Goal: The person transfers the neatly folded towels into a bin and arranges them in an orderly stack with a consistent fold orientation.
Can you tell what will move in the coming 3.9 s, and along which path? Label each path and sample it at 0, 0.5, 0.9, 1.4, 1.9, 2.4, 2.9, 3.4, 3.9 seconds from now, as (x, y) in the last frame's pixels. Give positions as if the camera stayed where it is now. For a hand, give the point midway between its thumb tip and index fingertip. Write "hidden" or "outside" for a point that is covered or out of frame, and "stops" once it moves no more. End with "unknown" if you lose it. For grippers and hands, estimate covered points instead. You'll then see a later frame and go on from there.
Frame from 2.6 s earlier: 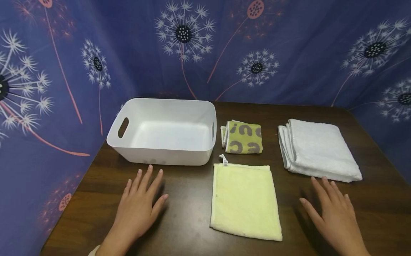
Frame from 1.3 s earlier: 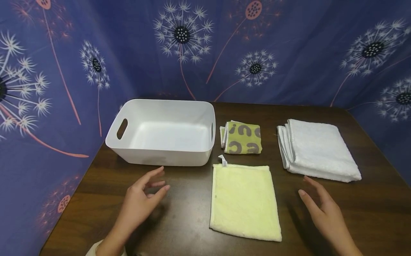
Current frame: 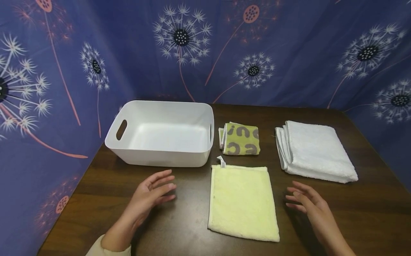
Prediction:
left hand: (174, 180) (177, 179) (180, 179) (185, 180) (191, 182) (197, 185) (202, 187) (208, 188) (213, 189)
right hand: (299, 189) (293, 189) (291, 188) (288, 187) (285, 188) (285, 189) (284, 189) (282, 190) (279, 192)

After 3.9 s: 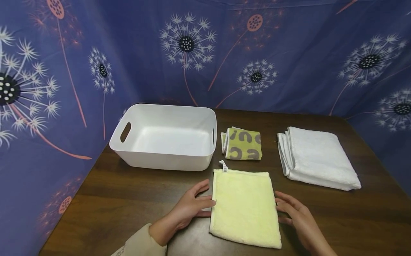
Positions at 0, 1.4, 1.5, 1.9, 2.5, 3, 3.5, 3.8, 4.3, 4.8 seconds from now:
pale yellow folded towel: (245, 208) (245, 207) (245, 207) (244, 208) (243, 209) (243, 207) (243, 205) (245, 202) (246, 199) (248, 196)
left hand: (216, 193) (222, 192) (223, 193) (223, 193) (222, 190) (222, 187) (221, 185) (223, 181) (224, 178) (224, 175)
right hand: (282, 197) (276, 198) (276, 199) (275, 199) (274, 201) (275, 199) (275, 198) (278, 194) (279, 191) (282, 187)

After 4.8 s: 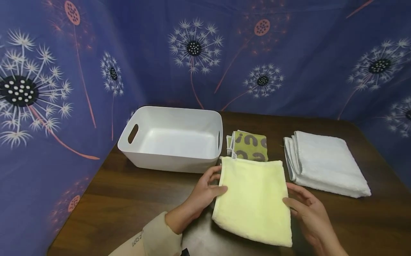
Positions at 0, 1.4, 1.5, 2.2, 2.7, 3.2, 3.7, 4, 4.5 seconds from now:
pale yellow folded towel: (253, 200) (256, 194) (256, 194) (255, 191) (253, 189) (251, 188) (250, 185) (250, 184) (247, 181)
left hand: (229, 178) (230, 171) (230, 171) (229, 168) (227, 166) (225, 164) (223, 162) (223, 161) (221, 158)
right hand: (288, 191) (294, 186) (294, 186) (296, 182) (294, 180) (293, 178) (292, 175) (292, 174) (289, 171)

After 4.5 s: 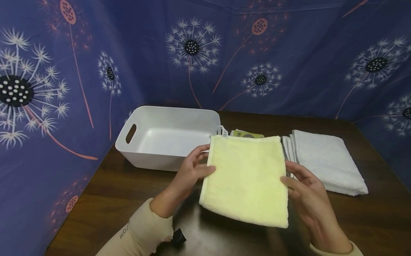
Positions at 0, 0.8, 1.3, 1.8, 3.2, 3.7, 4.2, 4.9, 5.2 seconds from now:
pale yellow folded towel: (245, 180) (243, 174) (241, 170) (240, 170) (234, 164) (231, 162) (228, 159) (224, 156) (223, 155)
left hand: (219, 157) (217, 152) (214, 148) (214, 147) (208, 142) (205, 140) (203, 137) (199, 135) (197, 134)
right hand: (287, 170) (285, 165) (282, 160) (281, 157) (274, 152) (270, 149) (267, 146) (264, 144) (262, 143)

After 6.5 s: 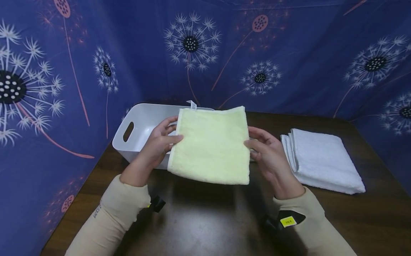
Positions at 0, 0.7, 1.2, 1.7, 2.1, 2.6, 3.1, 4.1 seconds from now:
pale yellow folded towel: (211, 145) (205, 142) (201, 140) (198, 137) (195, 135) (190, 133) (186, 131) (178, 122)
left hand: (185, 126) (179, 124) (176, 122) (173, 120) (170, 118) (165, 115) (161, 112) (156, 103)
right hand: (249, 134) (244, 131) (240, 128) (236, 126) (233, 125) (228, 122) (223, 120) (214, 111)

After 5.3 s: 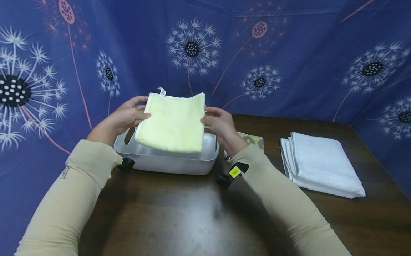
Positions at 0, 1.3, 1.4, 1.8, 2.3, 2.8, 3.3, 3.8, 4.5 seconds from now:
pale yellow folded towel: (173, 123) (176, 144) stops
left hand: (152, 105) (157, 111) (159, 110) (167, 109) (174, 108) (180, 108) (185, 108) (194, 107) (204, 108)
right hand: (206, 115) (222, 116) (223, 116) (228, 115) (234, 114) (240, 114) (243, 113) (248, 113) (253, 113)

